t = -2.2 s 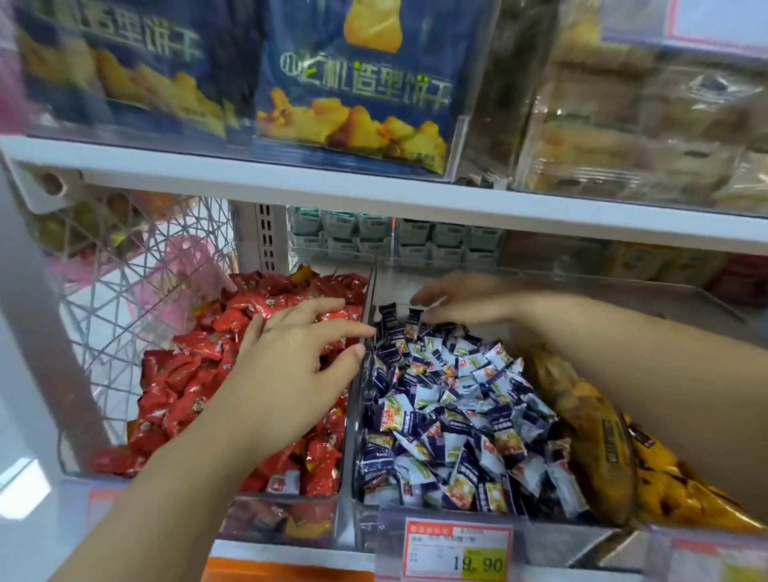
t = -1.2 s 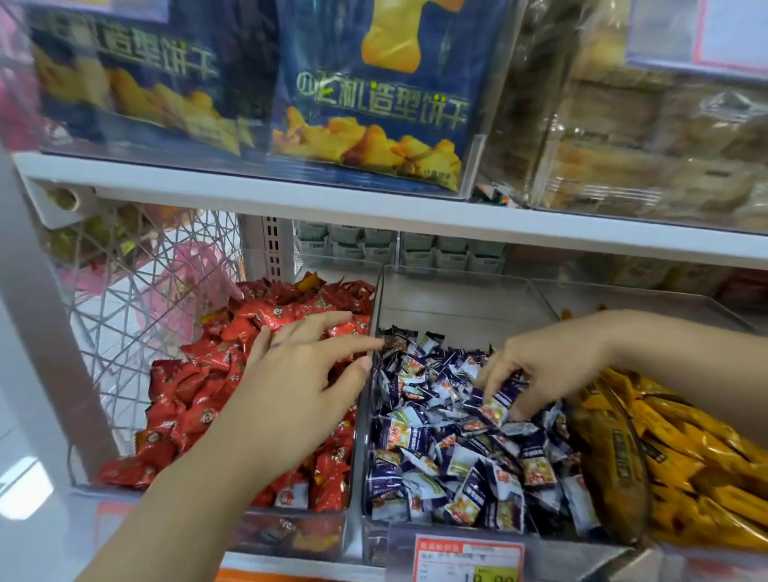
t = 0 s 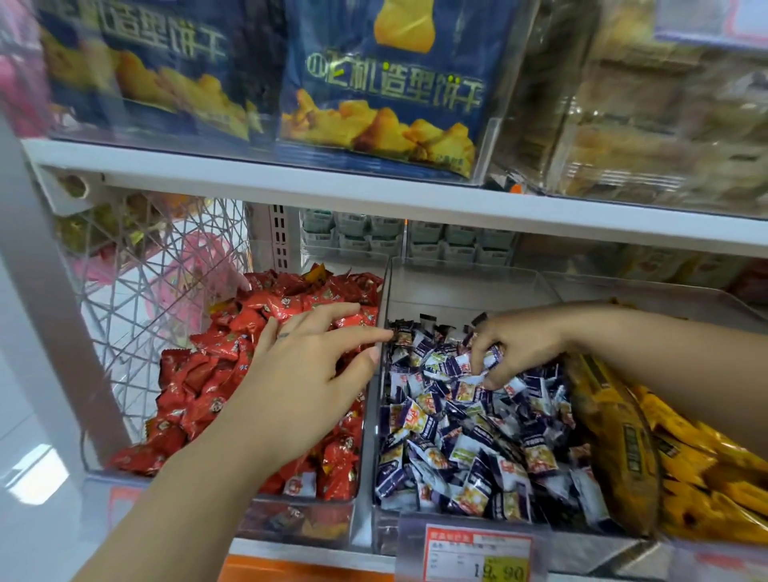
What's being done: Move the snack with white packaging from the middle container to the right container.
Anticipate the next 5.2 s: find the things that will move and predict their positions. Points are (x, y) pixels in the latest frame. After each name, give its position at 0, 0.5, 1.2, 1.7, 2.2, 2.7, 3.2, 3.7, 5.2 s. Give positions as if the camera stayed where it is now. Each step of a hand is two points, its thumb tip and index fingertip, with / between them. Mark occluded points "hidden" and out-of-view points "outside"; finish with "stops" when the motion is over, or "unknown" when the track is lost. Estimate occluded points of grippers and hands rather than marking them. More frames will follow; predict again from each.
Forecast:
left hand: (379, 344)/(401, 329) (377, 342)/(401, 327) (377, 337)/(400, 325) (376, 340)/(400, 323) (376, 339)/(398, 319) (373, 339)/(395, 319) (358, 337)/(374, 302) (414, 365)/(426, 336) (450, 362)/(469, 333)
right hand: (478, 387)/(467, 375) (396, 383)/(385, 355) (473, 394)/(473, 388) (465, 476)/(404, 436) (440, 374)/(408, 335) (445, 455)/(419, 379) (455, 359)/(460, 316) (578, 322)/(576, 299) (505, 336)/(499, 311)

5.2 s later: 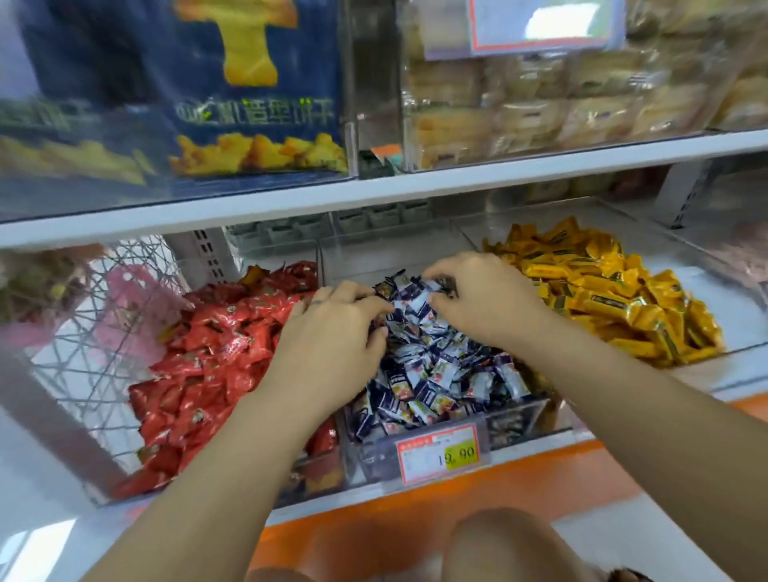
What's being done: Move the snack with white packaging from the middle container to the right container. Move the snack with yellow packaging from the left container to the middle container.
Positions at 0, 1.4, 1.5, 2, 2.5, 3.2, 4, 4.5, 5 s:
yellow snack packet: hidden hidden hidden hidden hidden (288, 358) (259, 337) (334, 341) (570, 261)
yellow snack packet: hidden hidden hidden hidden (264, 439) (264, 439) (259, 396) (290, 334) (548, 274)
left hand: (385, 318)/(396, 291) (236, 346)/(233, 299) (242, 338)/(240, 298) (232, 339)/(237, 292) (276, 434)/(292, 395) (251, 405)/(272, 382) (272, 406)/(278, 371) (318, 335)/(326, 311) (424, 314)/(440, 299)
right hand: (426, 284)/(418, 264) (252, 332)/(227, 297) (256, 340)/(239, 297) (247, 337)/(240, 312) (303, 418)/(270, 365) (278, 372)/(246, 353) (238, 352)/(238, 342) (307, 347)/(252, 292) (560, 266)/(561, 238)

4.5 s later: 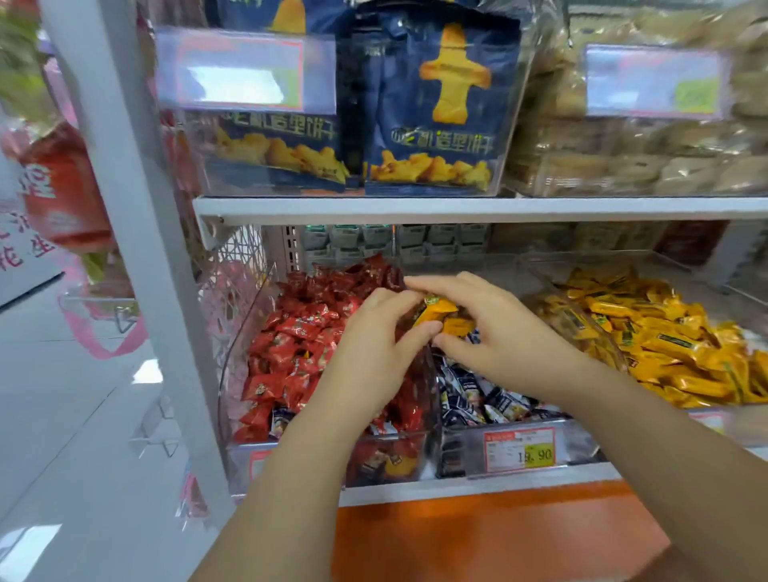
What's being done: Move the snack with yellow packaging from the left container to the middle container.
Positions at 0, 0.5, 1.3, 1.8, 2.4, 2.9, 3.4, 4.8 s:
yellow snack packet: (457, 325) (649, 294) hidden hidden hidden hidden hidden hidden
yellow snack packet: (434, 310) (632, 300) hidden hidden hidden hidden hidden hidden
white and navy candy: (381, 424) (381, 424) (381, 424) (381, 424) (382, 410) (384, 398) (406, 355) hidden
white and navy candy: (281, 421) (281, 421) (281, 421) (281, 421) (281, 429) (329, 424) (367, 375) hidden
left hand: (436, 322)/(444, 303) (526, 317)/(546, 304) (305, 379)/(318, 385) (294, 395)/(329, 387) (300, 441)/(326, 397) (320, 429)/(333, 416) (366, 370)/(371, 366) (384, 409)/(395, 376)
right hand: (429, 329)/(399, 275) (640, 297)/(641, 273) (371, 371)/(354, 383) (379, 378)/(340, 395) (364, 453)/(344, 430) (370, 401)/(341, 402) (367, 372)/(371, 366) (423, 360)/(405, 352)

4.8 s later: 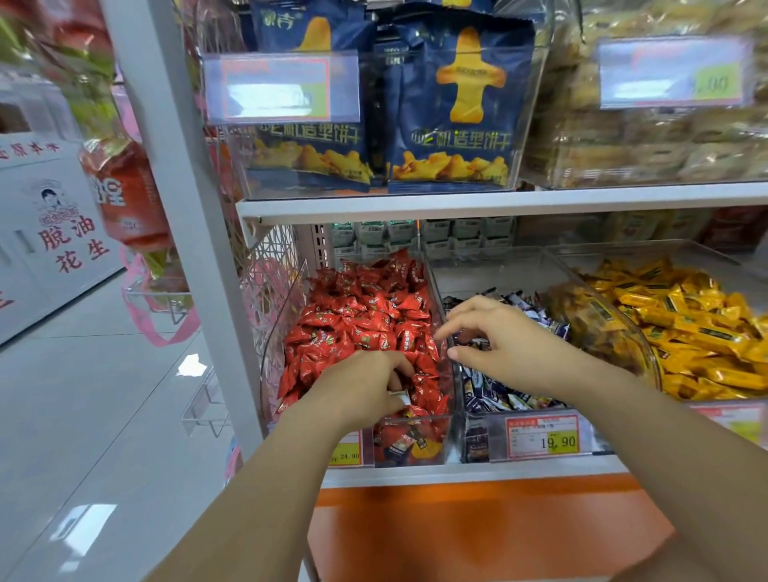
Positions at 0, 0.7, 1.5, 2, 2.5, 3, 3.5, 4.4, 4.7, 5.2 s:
white and navy candy: (401, 445) (401, 445) (401, 407) (402, 382) hidden hidden hidden hidden hidden hidden
yellow snack packet: hidden hidden (308, 412) (308, 412) (308, 412) (308, 412) (313, 418) (557, 291) hidden hidden
left hand: (407, 396)/(417, 366) (402, 363)/(415, 368) (304, 390)/(342, 384) (297, 377)/(330, 372) (271, 387)/(297, 378) (261, 391)/(285, 382) (278, 388)/(301, 378) (440, 347)/(458, 334) (522, 344)/(543, 334) (565, 509)/(585, 507)
right hand: (442, 349)/(425, 342) (478, 303)/(470, 291) (411, 455)/(377, 432) (389, 396)/(385, 385) (384, 357)/(369, 347) (341, 411)/(310, 374) (344, 404)/(315, 388) (534, 296)/(555, 279) (655, 310)/(667, 277) (601, 476)/(594, 472)

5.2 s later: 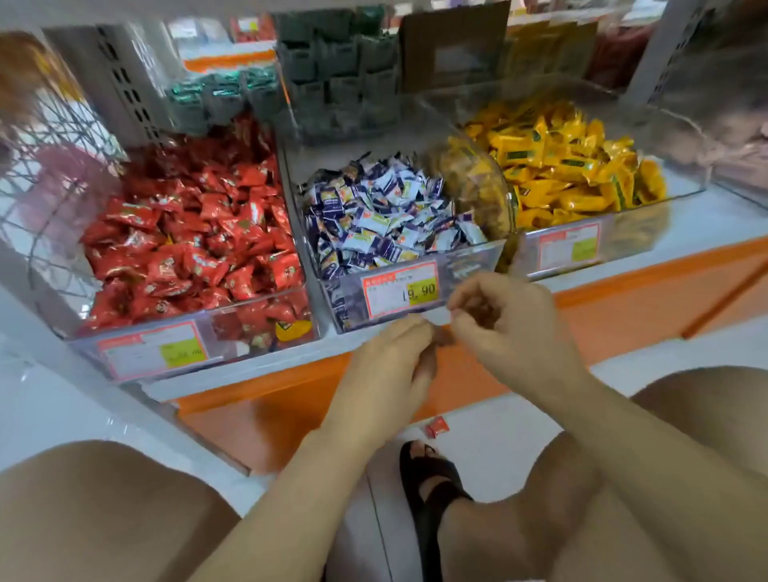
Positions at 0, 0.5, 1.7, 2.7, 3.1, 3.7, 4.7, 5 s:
red wrapped candy: (437, 426) (431, 422) (412, 411) hidden hidden hidden hidden hidden
yellow snack packet: hidden hidden hidden hidden (106, 265) (123, 251) hidden hidden
left hand: (427, 354)/(447, 348) (393, 425)/(402, 418) (386, 412)/(403, 400) (31, 285)/(41, 255) (28, 288)/(45, 264) (17, 284)/(58, 256) (288, 230)/(311, 214) (147, 238)/(175, 213)
right hand: (453, 315)/(445, 313) (438, 422)/(434, 429) (412, 419)/(401, 419) (120, 318)/(91, 285) (183, 299)/(189, 287) (148, 276)/(118, 252) (473, 147)/(461, 107) (251, 219)/(227, 208)

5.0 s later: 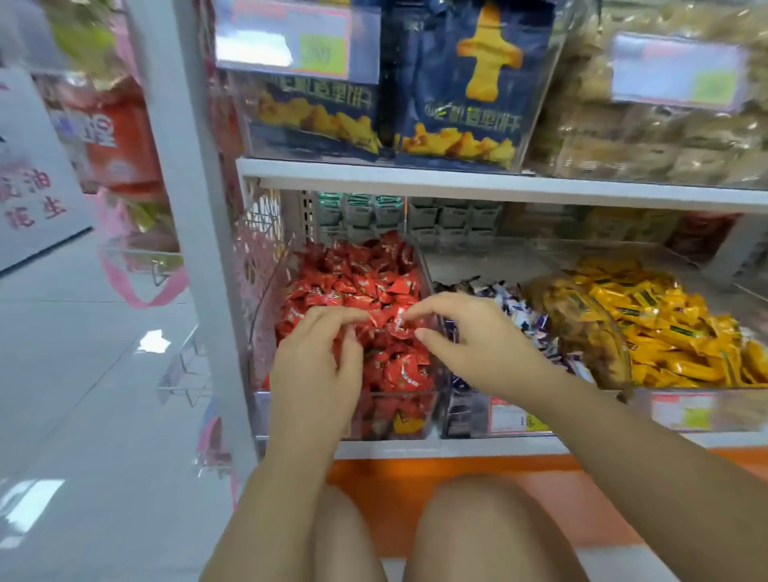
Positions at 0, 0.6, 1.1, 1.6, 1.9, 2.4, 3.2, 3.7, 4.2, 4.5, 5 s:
white and navy candy: hidden hidden hidden hidden hidden (371, 349) (335, 297) (471, 281) hidden hidden hidden
left hand: (347, 329)/(368, 314) (239, 367)/(264, 343) (240, 357)/(264, 335) (328, 336)/(346, 321) (372, 348)/(385, 339) (370, 349)/(363, 340) (338, 294)/(341, 287) (395, 305)/(402, 290) (362, 341)/(370, 325) (365, 324)/(365, 315) (380, 348)/(387, 308)
right hand: (416, 327)/(397, 315) (327, 371)/(314, 366) (306, 390)/(297, 367) (462, 302)/(459, 276) (396, 352)/(380, 346) (381, 356)/(363, 328) (393, 328)/(381, 301) (464, 288)/(461, 267) (441, 312)/(419, 296) (441, 313)/(418, 296) (440, 319)/(417, 298)

